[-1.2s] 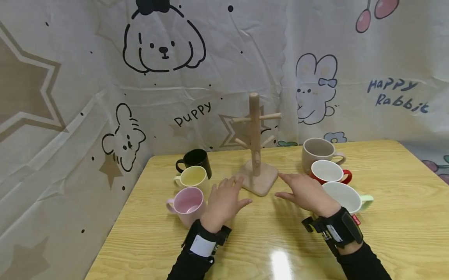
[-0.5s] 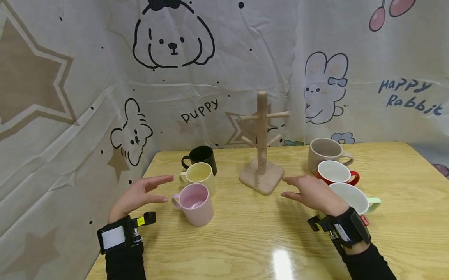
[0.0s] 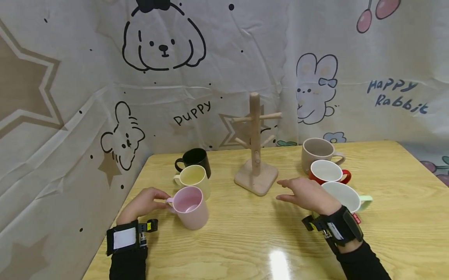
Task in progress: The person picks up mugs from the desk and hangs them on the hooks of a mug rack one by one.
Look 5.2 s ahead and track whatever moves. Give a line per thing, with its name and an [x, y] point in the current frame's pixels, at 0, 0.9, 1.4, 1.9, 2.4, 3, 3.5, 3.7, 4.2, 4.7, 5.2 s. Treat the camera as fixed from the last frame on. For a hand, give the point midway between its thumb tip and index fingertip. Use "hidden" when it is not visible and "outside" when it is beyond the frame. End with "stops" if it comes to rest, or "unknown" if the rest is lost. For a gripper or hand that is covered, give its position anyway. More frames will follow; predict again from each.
pink mug: [190, 207] [202, 206] [203, 206] [206, 205] [212, 201] [232, 198] [250, 196] [254, 199] [259, 203] [264, 202] [261, 196]
left hand: [169, 202] [181, 195] [183, 195] [190, 191] [196, 189] [214, 185] [232, 183] [236, 184] stops
right hand: [271, 189] [272, 190] [272, 191] [272, 191] [272, 191] [273, 190] [274, 189] [275, 189] [277, 187] [275, 170] [272, 169]

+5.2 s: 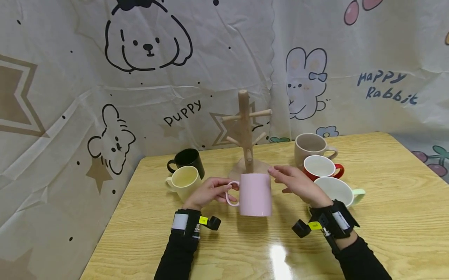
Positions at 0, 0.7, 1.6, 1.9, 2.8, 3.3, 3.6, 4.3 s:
pink mug: [255, 194] [256, 197] [263, 187] [265, 183] [260, 176] [258, 175] [257, 173] [255, 173]
left hand: [231, 184] [231, 185] [220, 175] stops
right hand: [264, 167] [246, 181] [257, 175] [262, 172] [258, 167] stops

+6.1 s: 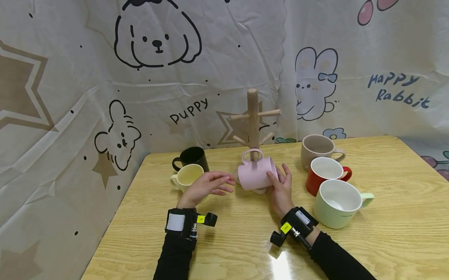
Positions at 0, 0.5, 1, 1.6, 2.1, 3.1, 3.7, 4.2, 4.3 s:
right hand: [270, 166] [284, 151] [285, 148] [281, 172] [281, 173] [247, 99] [244, 102] [253, 103] [253, 103]

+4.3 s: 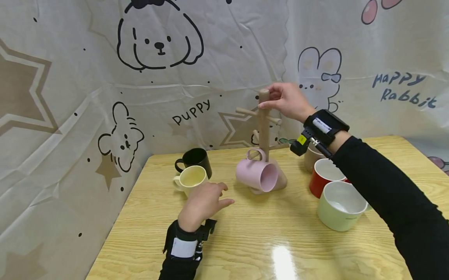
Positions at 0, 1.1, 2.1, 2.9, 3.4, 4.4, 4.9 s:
pink mug: [257, 175] [237, 162] stops
left hand: [225, 194] [224, 195] [225, 196] [225, 197] [226, 198] [223, 190] [169, 176]
right hand: [255, 104] [249, 106] [247, 103] [285, 152] [276, 171] [265, 189] [260, 186]

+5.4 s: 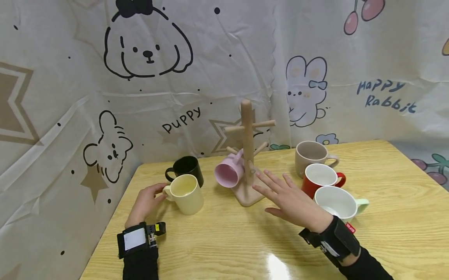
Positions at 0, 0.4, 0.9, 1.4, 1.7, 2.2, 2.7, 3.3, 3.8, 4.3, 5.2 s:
pale yellow mug: [187, 194] [188, 195] [195, 197] [200, 197] [213, 199] [252, 203] [259, 198] [267, 205] [266, 205] [267, 204] [271, 190]
left hand: [165, 187] [166, 189] [175, 193] [182, 189] [192, 189] [224, 190] [231, 186] [238, 191] [236, 191] [238, 191] [217, 175]
right hand: [253, 196] [255, 197] [257, 200] [258, 199] [259, 198] [264, 193] [271, 186] [276, 175] [263, 182] [256, 187] [269, 178]

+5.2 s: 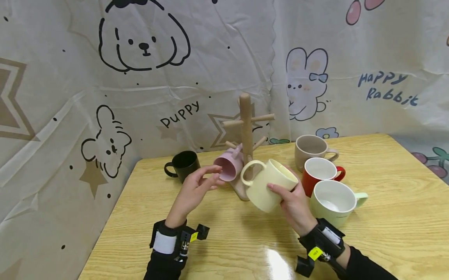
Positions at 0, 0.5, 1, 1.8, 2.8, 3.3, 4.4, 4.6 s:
pale yellow mug: [270, 186] [267, 181] [264, 182] [260, 179] [255, 179] stops
left hand: [216, 170] [211, 170] [215, 175] [217, 179] [220, 181] [220, 181] [216, 182] [216, 182]
right hand: [268, 173] [265, 171] [264, 170] [261, 170] [258, 175] [259, 175] [299, 149] [303, 148]

